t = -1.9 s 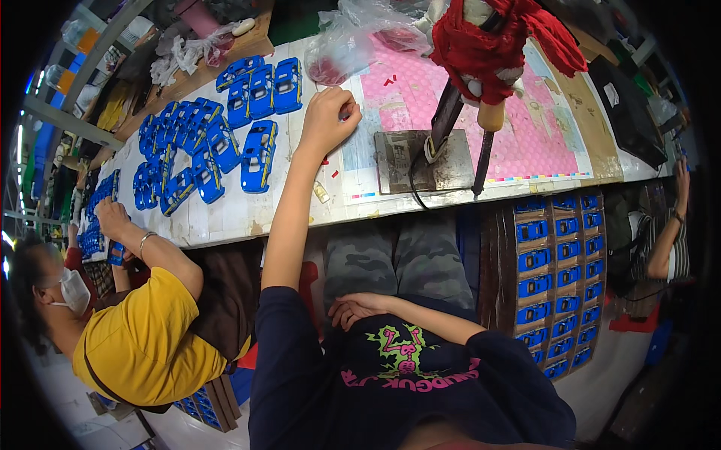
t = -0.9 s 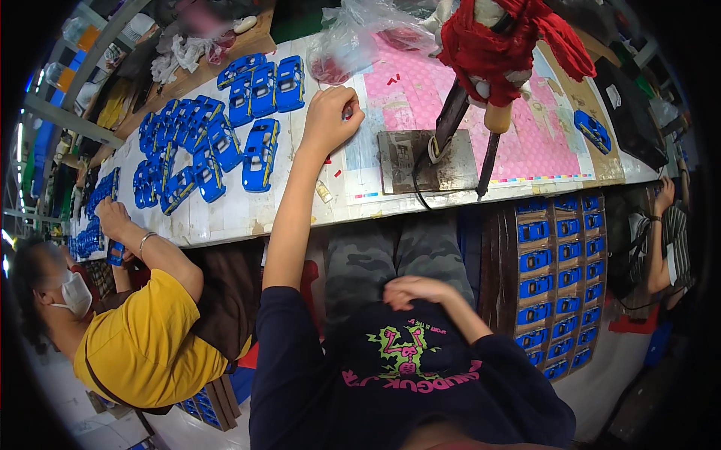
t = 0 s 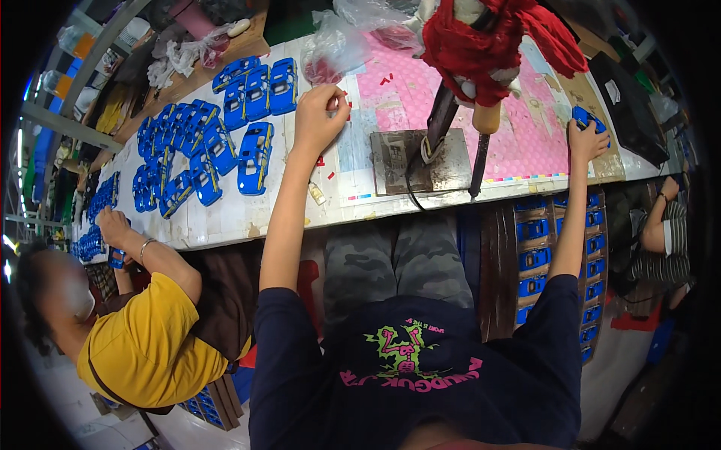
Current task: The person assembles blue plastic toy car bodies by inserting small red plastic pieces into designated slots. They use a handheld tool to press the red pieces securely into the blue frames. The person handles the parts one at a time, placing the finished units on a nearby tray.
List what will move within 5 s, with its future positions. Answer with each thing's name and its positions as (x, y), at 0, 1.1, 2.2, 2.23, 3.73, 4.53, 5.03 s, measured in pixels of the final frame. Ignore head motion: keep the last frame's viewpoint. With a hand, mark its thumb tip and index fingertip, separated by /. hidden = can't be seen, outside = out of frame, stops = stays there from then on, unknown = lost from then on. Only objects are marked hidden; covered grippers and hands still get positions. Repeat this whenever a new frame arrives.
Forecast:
blue toy car body: (589, 123) (504, 300) (527, 266) (527, 265) (475, 315) (485, 315) (482, 326)
small red plastic piece: (347, 107) hidden (475, 293) (475, 293) hidden hidden hidden
left hand: (342, 101)/(339, 101) (472, 288)/(482, 281) (475, 295)/(476, 286) (474, 295)/(476, 287) (457, 303)/(463, 295) (442, 303)/(453, 291) (449, 319)/(461, 301)
right hand: (574, 118)/(593, 119) (497, 348)/(515, 291) (547, 248)/(531, 242) (547, 248)/(531, 242) (492, 333)/(465, 308) (484, 337)/(497, 308) (485, 344)/(498, 315)

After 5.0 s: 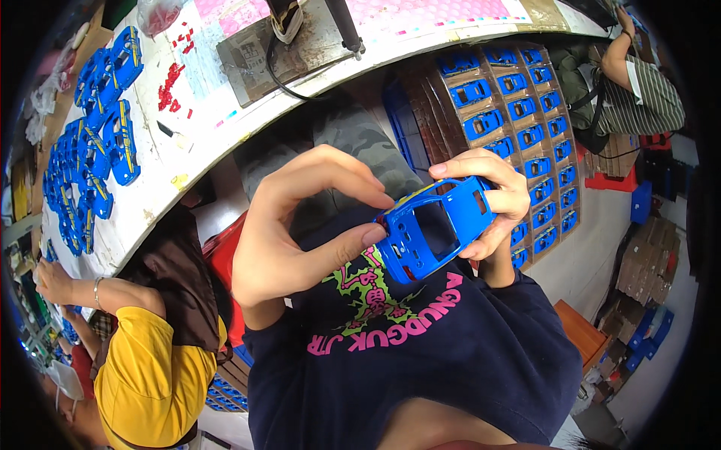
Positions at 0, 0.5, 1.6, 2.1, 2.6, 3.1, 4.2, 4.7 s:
blue toy car body: (434, 228) (433, 239) (463, 240) (463, 230) (386, 151) (399, 85) (423, 74) (426, 78)
left hand: (376, 235)/(383, 205) (406, 266)/(411, 198) (438, 281)/(433, 256) (435, 266)/(460, 256) (349, 160)/(328, 146) (335, 120)/(330, 95) (316, 92)/(345, 62) (318, 92)/(346, 62)
right hand: (449, 249)/(454, 205) (469, 260)/(436, 220) (500, 235)/(451, 227) (498, 214)/(445, 206) (487, 166)/(399, 132) (409, 111)/(423, 69) (400, 109)/(446, 30) (400, 109)/(448, 30)

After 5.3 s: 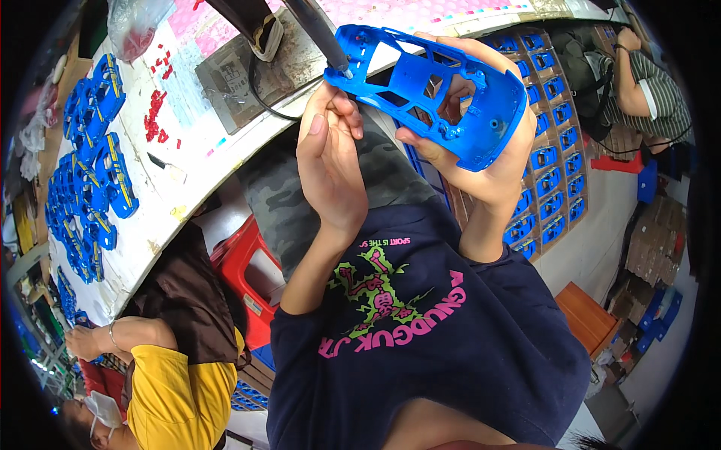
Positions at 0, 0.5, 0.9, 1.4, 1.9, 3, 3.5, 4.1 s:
blue toy car body: (427, 93) (426, 95) (429, 92) (395, 157) (423, 183) (381, 202) (132, 147) (125, 146)
small red plastic piece: hidden hidden hidden hidden (413, 194) (384, 212) hidden hidden
left hand: (309, 115)/(339, 73) (305, 122)/(338, 77) (315, 121)/(346, 80) (353, 187)/(336, 155) (408, 217)/(398, 172) (391, 239)/(367, 178) (130, 140)/(104, 136) (134, 133)/(115, 128)
right hand: (400, 134)/(447, 47) (398, 138)/(445, 49) (403, 131)/(454, 45) (469, 125)/(409, 128) (435, 158)/(387, 156) (400, 172)/(354, 180) (354, 189)/(317, 225) (346, 201)/(320, 228)

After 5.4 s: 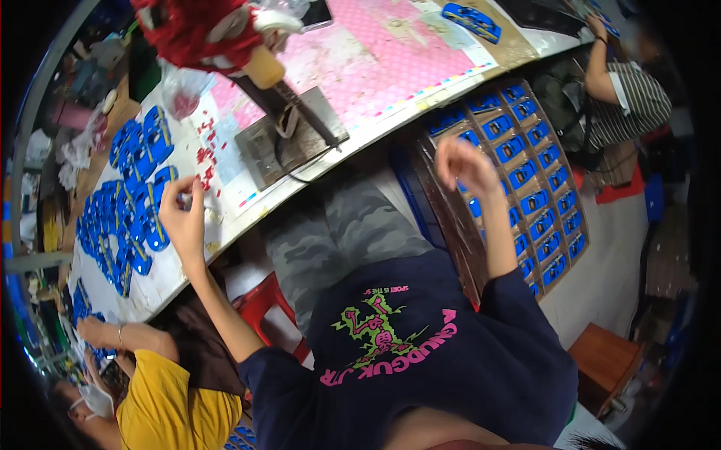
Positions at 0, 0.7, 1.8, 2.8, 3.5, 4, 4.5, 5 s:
blue toy car body: (471, 22) (482, 24) (369, 293) (366, 299) (368, 288) (368, 291) (370, 289) (390, 306)
small red plastic piece: hidden (221, 217) (346, 240) hidden (359, 278) (371, 288) (383, 297) (394, 305)
left hand: (197, 183)/(195, 182) (220, 228)/(211, 217) (347, 250)/(331, 245) (350, 296)/(345, 281) (355, 297)/(354, 280) (358, 297)/(359, 280) (368, 291)/(364, 261) (397, 356)/(374, 283)
right hand: (459, 146)/(441, 161) (504, 29)/(496, 32) (439, 308)/(401, 276) (387, 330)/(378, 294) (389, 318)/(380, 288) (389, 329)/(384, 293) (395, 322)/(385, 295) (424, 342)/(397, 275)

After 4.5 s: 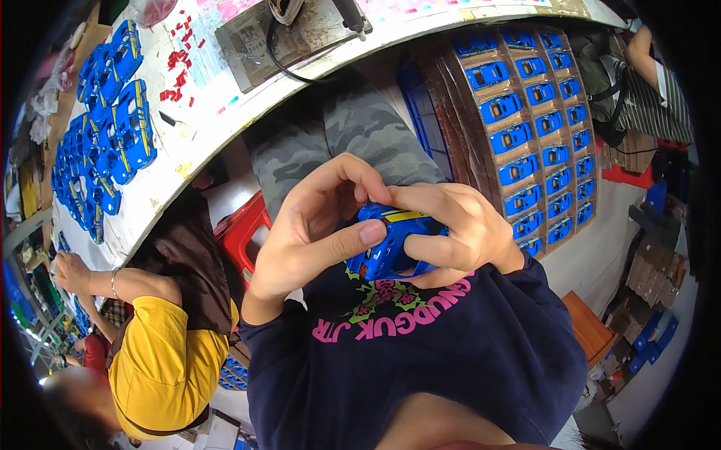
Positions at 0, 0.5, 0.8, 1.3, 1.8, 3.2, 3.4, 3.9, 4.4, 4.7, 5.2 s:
blue toy car body: (394, 242) (428, 276) (449, 279) (461, 260) (430, 201) (489, 234) (481, 234) (469, 235) (467, 231) stops
small red plastic piece: (407, 251) (419, 262) (439, 265) (440, 249) hidden hidden (455, 255) (442, 259) (440, 255) (438, 254) (440, 249)
left hand: (387, 242)/(384, 196) (416, 330)/(400, 234) (435, 315)/(422, 250) (424, 242)/(435, 239) (410, 223)/(403, 196) (463, 268)/(474, 247) (446, 257)/(468, 229) (434, 277)/(448, 221) (436, 270)/(444, 219) (435, 257)/(454, 218) (433, 261)/(439, 240)
right hand: (409, 274)/(406, 245) (446, 308)/(429, 222) (488, 310)/(442, 232) (515, 259)/(420, 215) (476, 198)/(389, 186) (522, 224)/(430, 184) (514, 220)/(427, 179) (504, 223)/(421, 183) (503, 222)/(421, 182) (503, 226)/(425, 181) (506, 236)/(443, 171)

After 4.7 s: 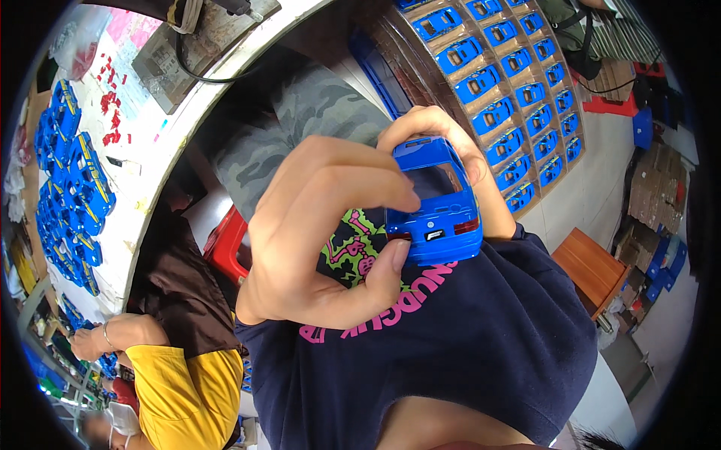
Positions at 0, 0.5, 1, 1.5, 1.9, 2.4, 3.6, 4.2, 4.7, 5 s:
blue toy car body: (435, 201) (431, 198) (426, 192) (404, 171) (352, 95) (337, 9) outside stops
small red plastic piece: (400, 236) (400, 230) (386, 214) hidden hidden hidden hidden hidden hidden hidden
left hand: (392, 244)/(398, 194) (391, 248)/(385, 227) (399, 245)/(387, 218) (377, 198)/(369, 174) (291, 110)/(289, 109) (232, 85)/(272, 57) (182, 85)/(262, 29) (183, 83)/(260, 26) stops
right hand: (478, 185)/(376, 151) (483, 196)/(392, 136) (480, 185)/(383, 136) (449, 154)/(368, 139) (436, 122)/(375, 65) (352, 37)/outside (311, 49)/outside (310, 49)/outside (311, 47)/outside (306, 43)/outside

